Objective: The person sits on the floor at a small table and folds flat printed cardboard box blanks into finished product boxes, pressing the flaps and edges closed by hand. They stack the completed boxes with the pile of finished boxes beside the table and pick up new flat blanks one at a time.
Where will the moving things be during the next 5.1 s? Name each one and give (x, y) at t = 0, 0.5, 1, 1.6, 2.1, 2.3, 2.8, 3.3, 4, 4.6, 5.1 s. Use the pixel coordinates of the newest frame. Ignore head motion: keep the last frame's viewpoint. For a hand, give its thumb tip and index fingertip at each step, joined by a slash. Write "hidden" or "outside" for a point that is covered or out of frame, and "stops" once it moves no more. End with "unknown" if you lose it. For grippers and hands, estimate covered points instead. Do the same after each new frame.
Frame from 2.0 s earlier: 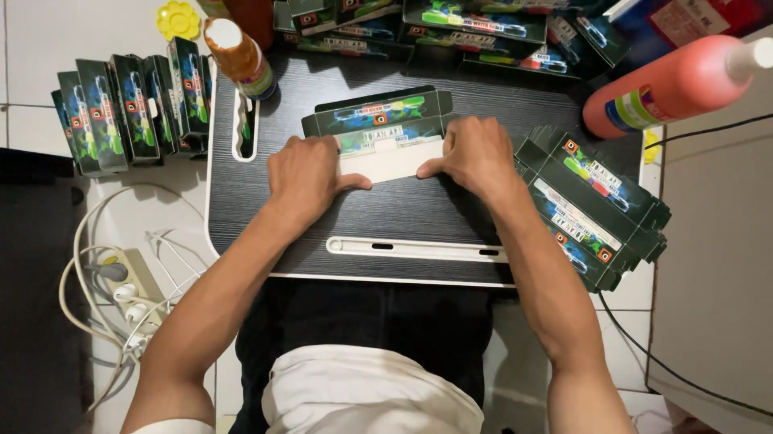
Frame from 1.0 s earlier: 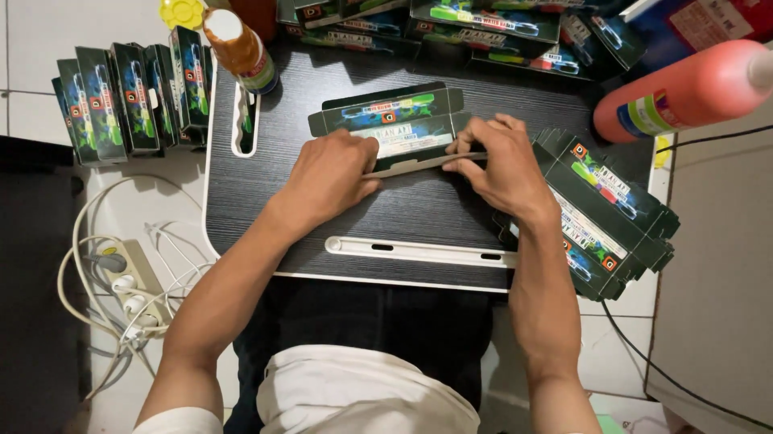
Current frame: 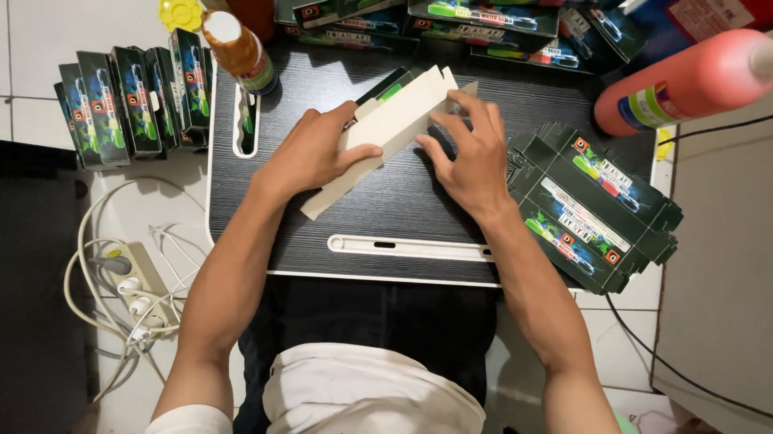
dark green printed cardboard box blank with white inside: (379, 136) (390, 131) (391, 131) (387, 136) (386, 136) (391, 134) (391, 134) (388, 133) (398, 162) (398, 150) (393, 158)
left hand: (382, 152)/(357, 129) (378, 145)/(372, 113) (406, 155)/(377, 115) (365, 188)/(371, 115) (369, 189)/(371, 123) (409, 148)/(375, 119) (374, 187)/(375, 121) (361, 192)/(355, 93) (376, 174)/(364, 137) (355, 161)/(356, 136) (365, 128)/(369, 115)
right hand: (419, 135)/(432, 119) (408, 138)/(421, 130) (410, 139)/(448, 131) (427, 129)/(463, 128) (427, 124)/(464, 131) (417, 132)/(462, 129) (434, 123)/(469, 123) (448, 117)/(468, 120) (466, 130)/(494, 88) (461, 126)/(476, 89) (444, 142)/(450, 80)

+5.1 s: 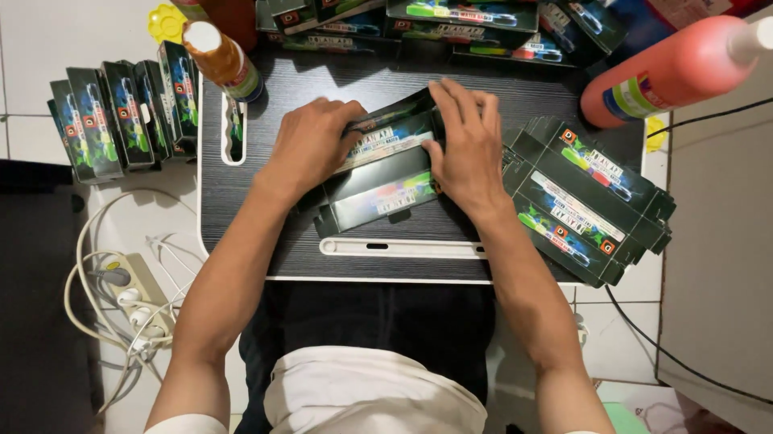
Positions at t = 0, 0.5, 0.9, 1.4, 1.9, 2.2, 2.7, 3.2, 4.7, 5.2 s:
left hand: (353, 135)/(357, 122) (386, 154)/(376, 130) (393, 167)/(376, 135) (377, 162)/(344, 133) (352, 135)/(351, 130) (360, 115)/(362, 110) (374, 124)/(382, 119) (385, 121)/(379, 119) (354, 99)/(315, 45) (357, 100)/(338, 58)
right hand: (431, 145)/(433, 85) (414, 144)/(399, 134) (399, 154)/(381, 135) (408, 148)/(411, 117) (423, 123)/(413, 112) (434, 108)/(420, 103) (426, 121)/(417, 120) (418, 130)/(409, 112) (442, 115)/(446, 113) (428, 143)/(429, 133)

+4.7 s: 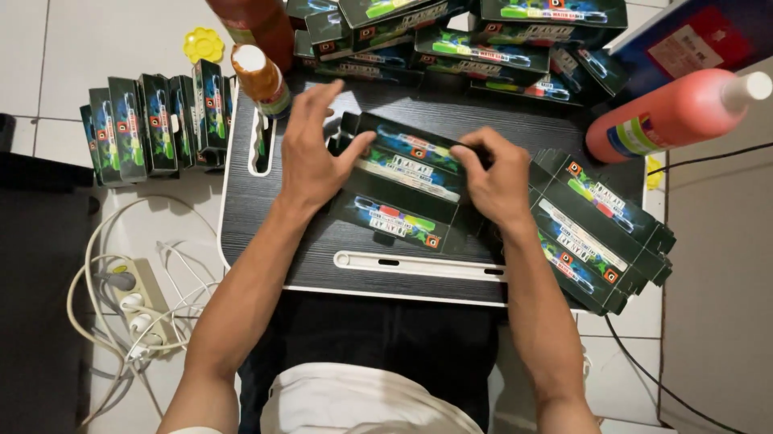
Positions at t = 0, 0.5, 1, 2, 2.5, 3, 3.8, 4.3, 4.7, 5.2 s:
dark green printed cardboard box blank with white inside: (405, 184) (399, 189) (392, 211) (399, 208) (404, 219) (407, 211) (414, 209) (409, 203) (411, 198) (407, 206)
left hand: (371, 129)/(341, 81) (374, 130)/(360, 93) (390, 136)/(392, 124) (405, 129)/(399, 111) (422, 152)/(417, 147) (407, 146)/(407, 120) (424, 152)/(417, 129) (423, 134)/(411, 139) (423, 130)/(409, 72) (403, 142)/(399, 109)
right hand: (451, 148)/(454, 147) (436, 173)/(438, 164) (428, 177)/(425, 163) (434, 161)/(425, 150) (425, 165)/(424, 160) (436, 164)/(445, 123) (448, 145)/(461, 111) (439, 142)/(463, 105) (453, 144)/(473, 107) (438, 154)/(458, 126)

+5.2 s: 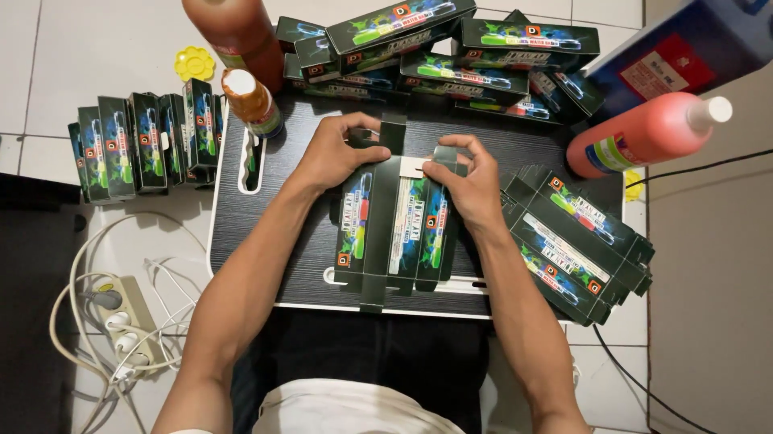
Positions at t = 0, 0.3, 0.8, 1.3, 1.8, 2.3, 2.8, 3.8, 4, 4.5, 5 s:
dark green printed cardboard box blank with white inside: (394, 219) (396, 224) (408, 231) (407, 233) (407, 230) (406, 230) (406, 231) (407, 218) (409, 223) (408, 222) (397, 220)
left hand: (388, 158)/(384, 126) (387, 164)/(381, 149) (396, 156)/(391, 168) (391, 180)/(390, 159) (407, 176)/(403, 172) (398, 162)/(400, 154) (400, 165)/(400, 155) (383, 159)/(380, 140) (386, 157)/(383, 150) (382, 158)/(380, 144) (373, 140)/(373, 133)
right hand: (422, 169)/(441, 142) (405, 185)/(426, 145) (424, 159)/(427, 157) (426, 163)/(432, 142) (433, 163)/(444, 140) (432, 163)/(442, 142) (429, 164)/(440, 143) (447, 157)/(454, 142) (450, 156)/(457, 143) (450, 155)/(457, 142) (421, 175)/(442, 146)

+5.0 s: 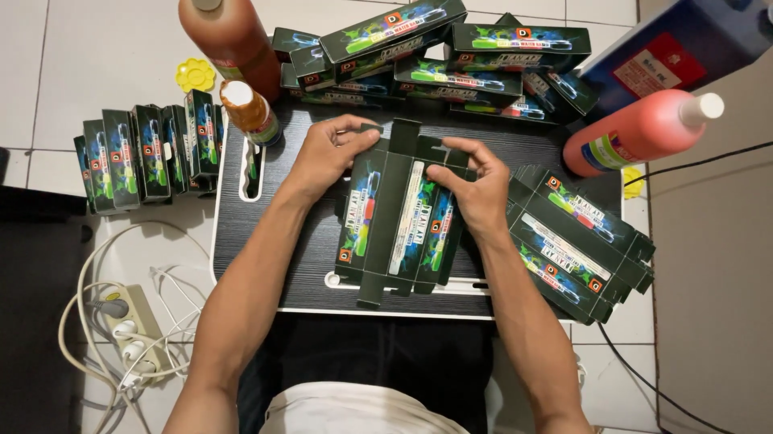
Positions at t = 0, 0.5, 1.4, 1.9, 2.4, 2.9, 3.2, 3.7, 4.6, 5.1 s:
dark green printed cardboard box blank with white inside: (400, 217) (423, 144) (389, 223) (389, 226) (391, 229) (400, 222) (398, 223) (400, 234) stops
left hand: (374, 137)/(374, 130) (353, 121)/(351, 111) (386, 146)/(383, 156) (391, 155)/(387, 162) (406, 162)/(400, 165) (385, 153)/(379, 118) (381, 155)/(374, 121) (390, 181)/(399, 168) (412, 213)/(405, 169) (400, 154)/(398, 146)
right hand: (423, 172)/(444, 141) (551, 159)/(527, 127) (411, 191)/(405, 173) (414, 175)/(409, 172) (414, 164)/(410, 166) (426, 159)/(431, 137) (416, 183)/(425, 143) (437, 156)/(433, 157) (426, 164)/(427, 161) (422, 165)/(423, 164)

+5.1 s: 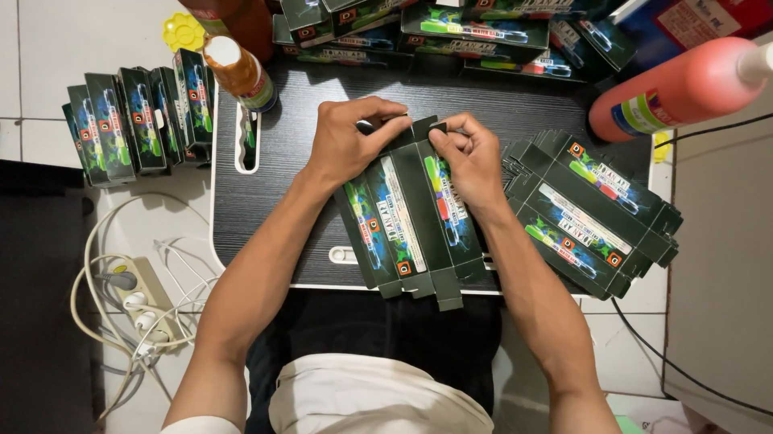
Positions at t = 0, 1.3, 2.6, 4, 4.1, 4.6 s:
dark green printed cardboard box blank with white inside: (411, 211) (413, 207) (415, 196) (442, 178) (446, 173) (433, 156)
left hand: (409, 121)/(406, 112) (409, 150)/(401, 132) (387, 135)/(382, 94) (407, 150)/(421, 115) (429, 166)/(432, 137) (394, 129)/(389, 111)
right hand: (433, 133)/(434, 131) (431, 137)/(440, 133) (442, 126)/(453, 127) (479, 133)/(442, 119) (516, 131)/(465, 105) (507, 126)/(476, 116)

